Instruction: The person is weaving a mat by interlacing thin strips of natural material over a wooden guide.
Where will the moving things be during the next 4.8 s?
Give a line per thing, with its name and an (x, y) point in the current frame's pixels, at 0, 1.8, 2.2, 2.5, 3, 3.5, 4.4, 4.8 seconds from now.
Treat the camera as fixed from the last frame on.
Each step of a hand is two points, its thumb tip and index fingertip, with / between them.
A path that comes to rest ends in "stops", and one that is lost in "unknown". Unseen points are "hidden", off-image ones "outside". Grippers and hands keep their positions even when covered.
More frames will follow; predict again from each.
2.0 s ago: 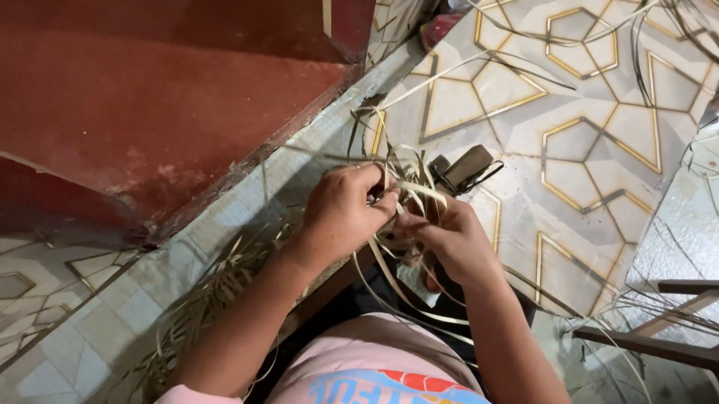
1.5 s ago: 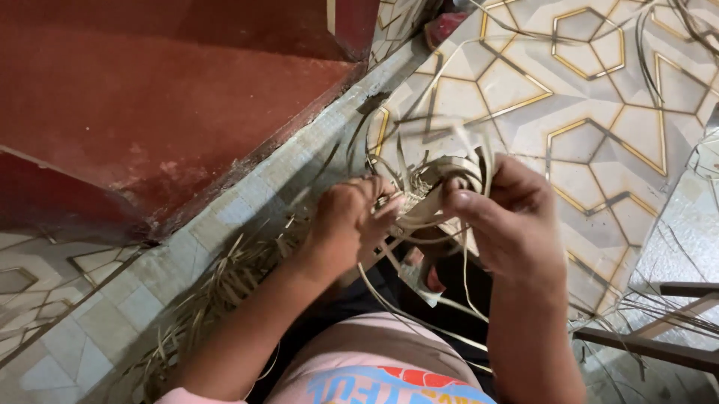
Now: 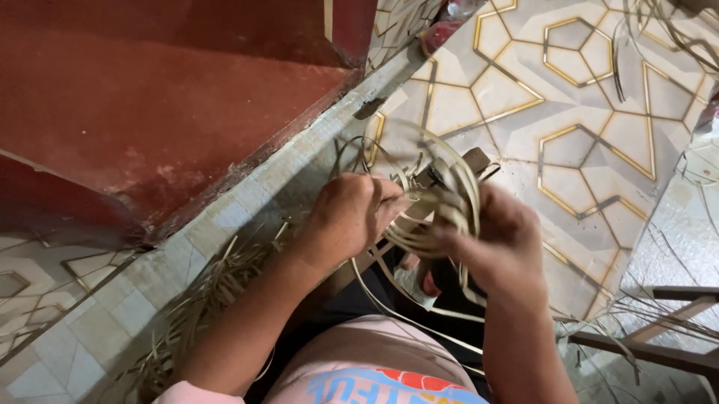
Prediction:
bunch of pale palm weaving strips: (425, 198) (389, 194) (383, 191) (392, 194) (402, 186) (409, 186) (395, 189) (391, 191)
left hand: (396, 205)/(384, 219) outside (370, 126)/(357, 152) (392, 167)/(377, 175) (409, 170)/(396, 167) (449, 124)/(438, 141) (376, 165)/(384, 177) (364, 190)/(382, 199)
right hand: (414, 221)/(424, 198) (474, 311)/(440, 301) (424, 229)/(419, 206) (400, 197)/(391, 181) (396, 198)/(389, 193) (389, 202)/(386, 200) (396, 197)/(396, 193) (395, 195)/(393, 197)

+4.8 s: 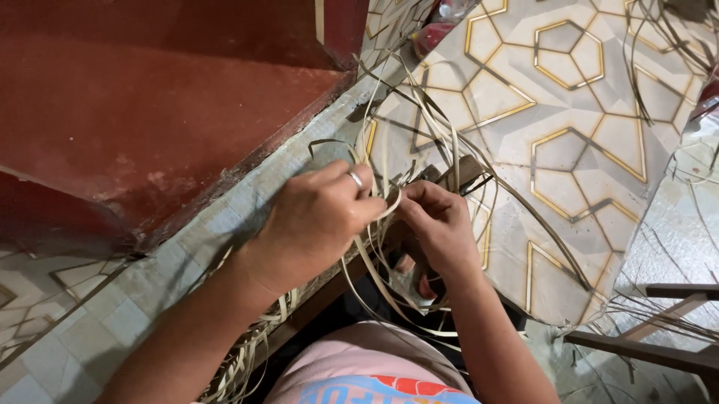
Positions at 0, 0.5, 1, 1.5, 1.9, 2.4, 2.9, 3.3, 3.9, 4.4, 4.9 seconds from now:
bunch of pale palm weaving strips: (389, 198) (373, 196) (374, 184) (374, 201) (364, 199) (367, 200) (376, 201) (383, 200) (396, 196) (398, 187) (372, 187)
left hand: (361, 197)/(379, 206) (122, 120)/(55, 98) (394, 248)/(417, 243) (323, 152)/(339, 140) (129, 101)/(140, 134) (337, 198)/(338, 192) (340, 198)/(348, 205) (404, 205)/(345, 217) (399, 200)/(357, 220) (389, 207)/(373, 219) (382, 162)/(377, 161)
right hand: (392, 201)/(390, 202) (394, 200)/(394, 200) (409, 200)/(400, 203) (398, 201)/(399, 202) (392, 198)/(393, 201) (394, 199)/(396, 202) (398, 200)/(397, 198) (394, 202)/(395, 201) (383, 227)/(387, 223) (446, 169)/(450, 169) (376, 198)/(382, 195)

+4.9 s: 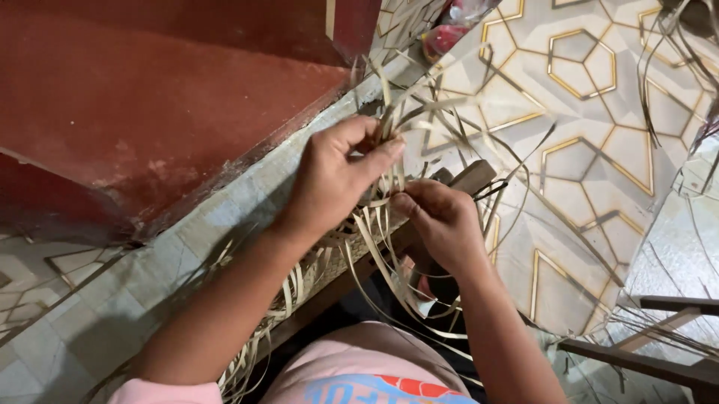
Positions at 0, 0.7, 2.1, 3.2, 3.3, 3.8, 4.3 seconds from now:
bunch of pale palm weaving strips: (388, 189) (380, 195) (383, 206) (386, 208) (390, 205) (391, 210) (398, 208)
left hand: (401, 164)/(396, 163) (369, 193)/(358, 200) (365, 219)/(374, 217) (368, 227)/(376, 230) (368, 224)/(375, 226) (371, 209)/(372, 220) (379, 210)/(374, 212)
right hand: (390, 199)/(395, 196) (391, 198)/(394, 200) (371, 237)/(388, 226) (385, 207)/(387, 205) (385, 204)/(392, 200) (383, 260)/(386, 246) (390, 236)/(395, 232)

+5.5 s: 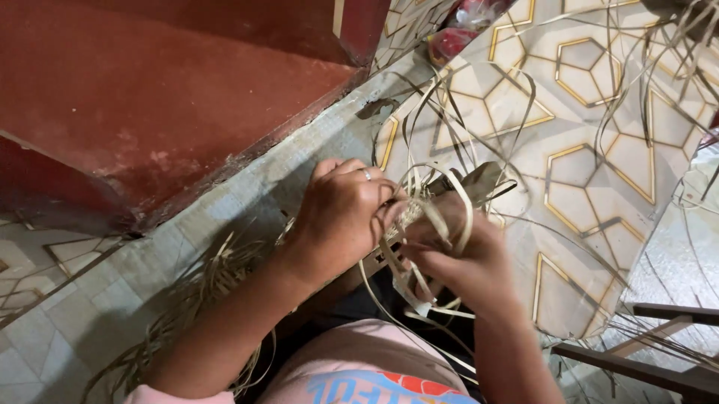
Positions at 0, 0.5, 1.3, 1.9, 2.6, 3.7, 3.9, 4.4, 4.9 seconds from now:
bunch of pale palm weaving strips: (413, 206) (419, 202) (418, 193) (433, 200) (434, 193) (393, 198) (400, 193) (393, 199) (388, 200)
left hand: (401, 203)/(395, 203) (409, 200)/(393, 204) (399, 214)/(380, 218) (407, 193)/(405, 208) (401, 190)/(414, 183) unknown
right hand: (401, 246)/(411, 232) (405, 233)/(405, 231) (408, 181)/(420, 185) (429, 222)/(437, 217) (473, 285)/(500, 223) (435, 252)/(436, 259) (443, 201)/(436, 171) (406, 191)/(401, 188) (397, 190)/(405, 193)

